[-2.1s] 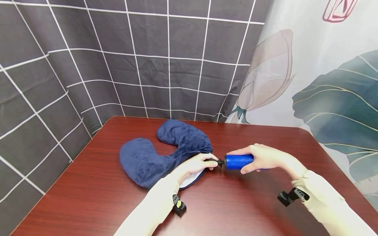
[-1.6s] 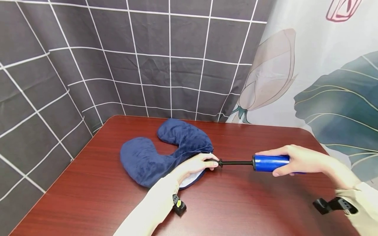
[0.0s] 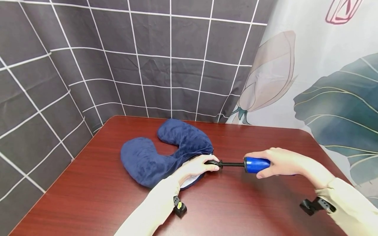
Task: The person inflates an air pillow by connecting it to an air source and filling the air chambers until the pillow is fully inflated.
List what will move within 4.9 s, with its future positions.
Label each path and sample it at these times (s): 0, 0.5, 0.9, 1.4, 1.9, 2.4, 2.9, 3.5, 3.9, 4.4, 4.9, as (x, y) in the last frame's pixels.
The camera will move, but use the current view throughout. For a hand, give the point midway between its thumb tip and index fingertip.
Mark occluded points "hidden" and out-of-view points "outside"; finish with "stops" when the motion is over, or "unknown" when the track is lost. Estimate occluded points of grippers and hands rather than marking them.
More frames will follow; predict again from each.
blue hand air pump: (255, 165) (263, 162) (243, 163) (236, 164) (257, 164) (260, 161) (236, 161) (246, 161) (265, 163) (250, 161) (235, 161)
right hand: (253, 169) (261, 166) (240, 165) (232, 166) (256, 166) (258, 163) (231, 163) (244, 164) (263, 164) (247, 164) (228, 164)

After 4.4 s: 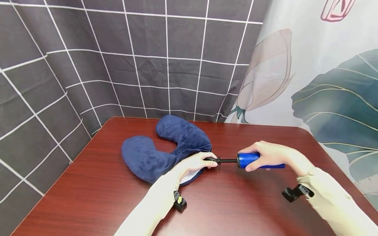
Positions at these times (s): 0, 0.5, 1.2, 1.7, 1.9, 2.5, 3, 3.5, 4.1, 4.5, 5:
blue hand air pump: (249, 160) (234, 161) (256, 161) (260, 161) (250, 161) (234, 159) (256, 161) (260, 161) (235, 160) (240, 161) (263, 163)
right hand: (245, 163) (227, 163) (255, 163) (258, 162) (248, 162) (230, 163) (255, 163) (258, 163) (229, 163) (235, 163) (261, 165)

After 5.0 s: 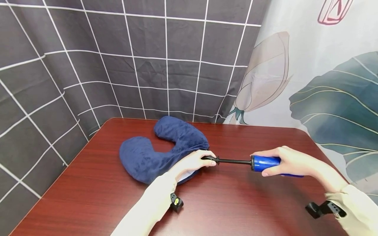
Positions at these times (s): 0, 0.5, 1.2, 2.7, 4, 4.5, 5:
blue hand air pump: (262, 164) (253, 162) (234, 160) (239, 161) (262, 162) (240, 161) (234, 160)
right hand: (260, 165) (249, 164) (230, 162) (234, 163) (262, 163) (236, 164) (230, 162)

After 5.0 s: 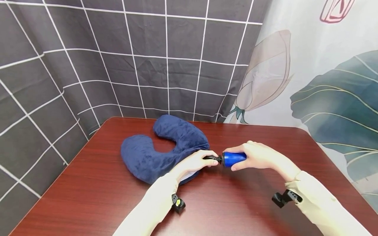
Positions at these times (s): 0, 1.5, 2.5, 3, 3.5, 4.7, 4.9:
blue hand air pump: (235, 159) (235, 159) (260, 158) (252, 160) (232, 159) (259, 159) (249, 159)
right hand: (231, 162) (230, 161) (259, 160) (250, 160) (225, 161) (257, 161) (246, 160)

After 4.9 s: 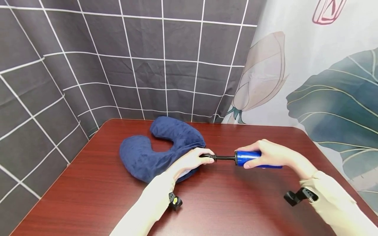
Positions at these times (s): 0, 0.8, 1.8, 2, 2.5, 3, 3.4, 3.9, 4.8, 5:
blue hand air pump: (246, 159) (234, 158) (250, 158) (241, 158) (231, 158) (245, 157) (259, 158) (239, 158) (242, 158) (252, 159)
right hand: (243, 159) (229, 159) (248, 160) (237, 159) (225, 159) (244, 158) (259, 158) (234, 159) (240, 159) (252, 159)

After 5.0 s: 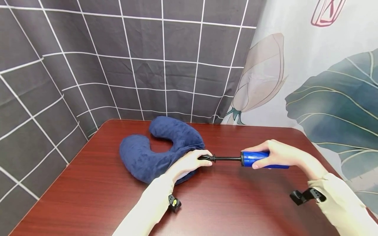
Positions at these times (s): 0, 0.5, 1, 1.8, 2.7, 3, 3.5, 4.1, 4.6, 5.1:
blue hand air pump: (251, 159) (252, 161) (233, 159) (244, 158) (243, 158) (233, 158) (230, 161) (252, 161) (249, 163) (230, 161)
right hand: (251, 159) (251, 161) (228, 160) (243, 159) (241, 158) (227, 158) (227, 162) (253, 162) (249, 163) (226, 162)

